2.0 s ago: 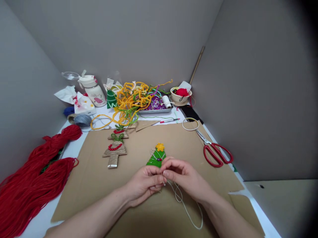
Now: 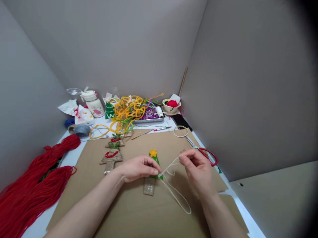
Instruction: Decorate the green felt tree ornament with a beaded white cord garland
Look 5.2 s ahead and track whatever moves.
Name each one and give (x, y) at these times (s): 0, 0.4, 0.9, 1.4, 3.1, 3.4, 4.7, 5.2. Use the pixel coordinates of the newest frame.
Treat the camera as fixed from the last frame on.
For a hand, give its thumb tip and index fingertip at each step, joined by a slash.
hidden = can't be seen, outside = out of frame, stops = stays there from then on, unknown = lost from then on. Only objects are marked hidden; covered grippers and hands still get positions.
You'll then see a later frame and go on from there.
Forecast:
green felt tree ornament: (154, 167) (154, 167) (154, 167) (154, 167) (151, 169) (151, 167) (157, 173) (149, 172)
white cord: (171, 183) (177, 187) (179, 191) (177, 186) (248, 20) (251, 10) hidden (194, 84)
handful of purple and pearl beads: (150, 135) (148, 122) hidden hidden hidden hidden hidden hidden
left hand: (159, 170)/(161, 169) (149, 119)/(152, 115) (150, 100)/(152, 103) (156, 110)/(154, 110) (143, 155)/(146, 155) (144, 156)/(146, 155) (153, 179)/(146, 170) (146, 180)/(145, 161)
right hand: (179, 157)/(180, 160) (167, 159)/(167, 164) (164, 162)/(163, 166) (167, 160)/(166, 164) unknown

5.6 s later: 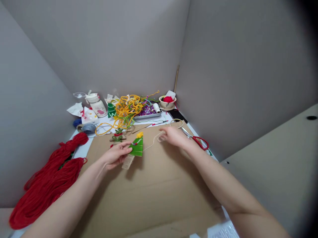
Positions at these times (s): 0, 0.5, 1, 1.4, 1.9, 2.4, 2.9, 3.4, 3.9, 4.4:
green felt tree ornament: (136, 147) (130, 147) (141, 152) (143, 148) (138, 158) (142, 159) (144, 153) (142, 151) (148, 156) (152, 163)
white cord: (155, 139) (165, 137) (160, 140) (158, 143) (157, 146) (162, 152) (165, 151) (164, 150) (165, 150) (160, 146)
left hand: (133, 150)/(135, 143) (127, 150)/(128, 142) (138, 156)/(141, 144) (141, 151)/(142, 144) (133, 157)/(140, 148) (138, 159)/(141, 150) (142, 154)/(137, 153) (140, 151)/(135, 150) (146, 156)/(142, 152) (150, 165)/(148, 163)
right hand: (162, 136)/(159, 132) (150, 147)/(151, 149) (164, 129)/(167, 134) (167, 131)/(170, 135) (169, 141)/(171, 145) (171, 148)/(173, 153) (171, 144)/(173, 148) (169, 145)/(170, 148) (166, 141)/(167, 145) (171, 130)/(172, 133)

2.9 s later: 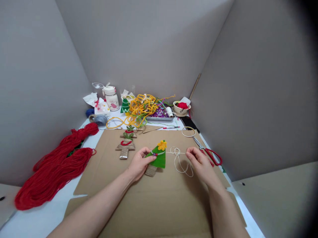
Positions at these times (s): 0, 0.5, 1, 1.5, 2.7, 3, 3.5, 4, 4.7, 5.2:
green felt tree ornament: (158, 157) (156, 154) (163, 161) (167, 169) (171, 173) (165, 163) (162, 156) (158, 151) (157, 152) (158, 154)
white cord: (179, 158) (178, 158) (180, 157) (179, 153) (176, 150) (179, 152) (179, 154) stops
left hand: (157, 157)/(151, 155) (154, 154)/(149, 152) (159, 159)/(155, 154) (164, 171)/(162, 168) (168, 172)/(165, 166) (162, 161)/(158, 154) (158, 157)/(154, 149) (155, 153)/(152, 143) (155, 151)/(152, 144) (155, 153)/(153, 146)
right hand: (188, 152)/(188, 157) (185, 153)/(185, 156) (182, 149)/(182, 153) (193, 139)/(193, 142) (183, 131)/(183, 134) (187, 136)/(187, 140) (191, 146)/(191, 149) (189, 154)/(188, 158) (179, 160)/(179, 165) (182, 157)/(181, 161)

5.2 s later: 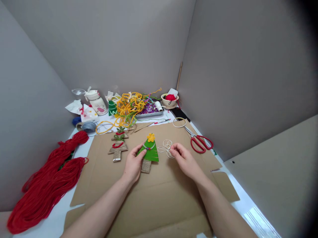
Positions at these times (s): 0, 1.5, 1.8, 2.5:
left hand: (147, 150)/(144, 143) (148, 158)/(144, 147) (151, 160)/(144, 147) (148, 143)/(146, 135)

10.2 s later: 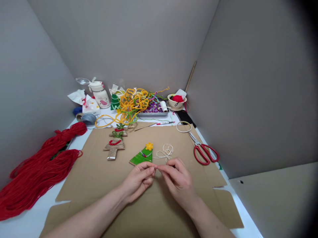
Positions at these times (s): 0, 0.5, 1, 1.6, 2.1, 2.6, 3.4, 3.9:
left hand: (155, 169)/(156, 168) (156, 169)/(156, 168) (154, 168)/(155, 166) (152, 166)/(154, 161) (151, 166)/(151, 164) (152, 167)/(151, 165) (148, 162)/(150, 165) (148, 164)/(148, 162)

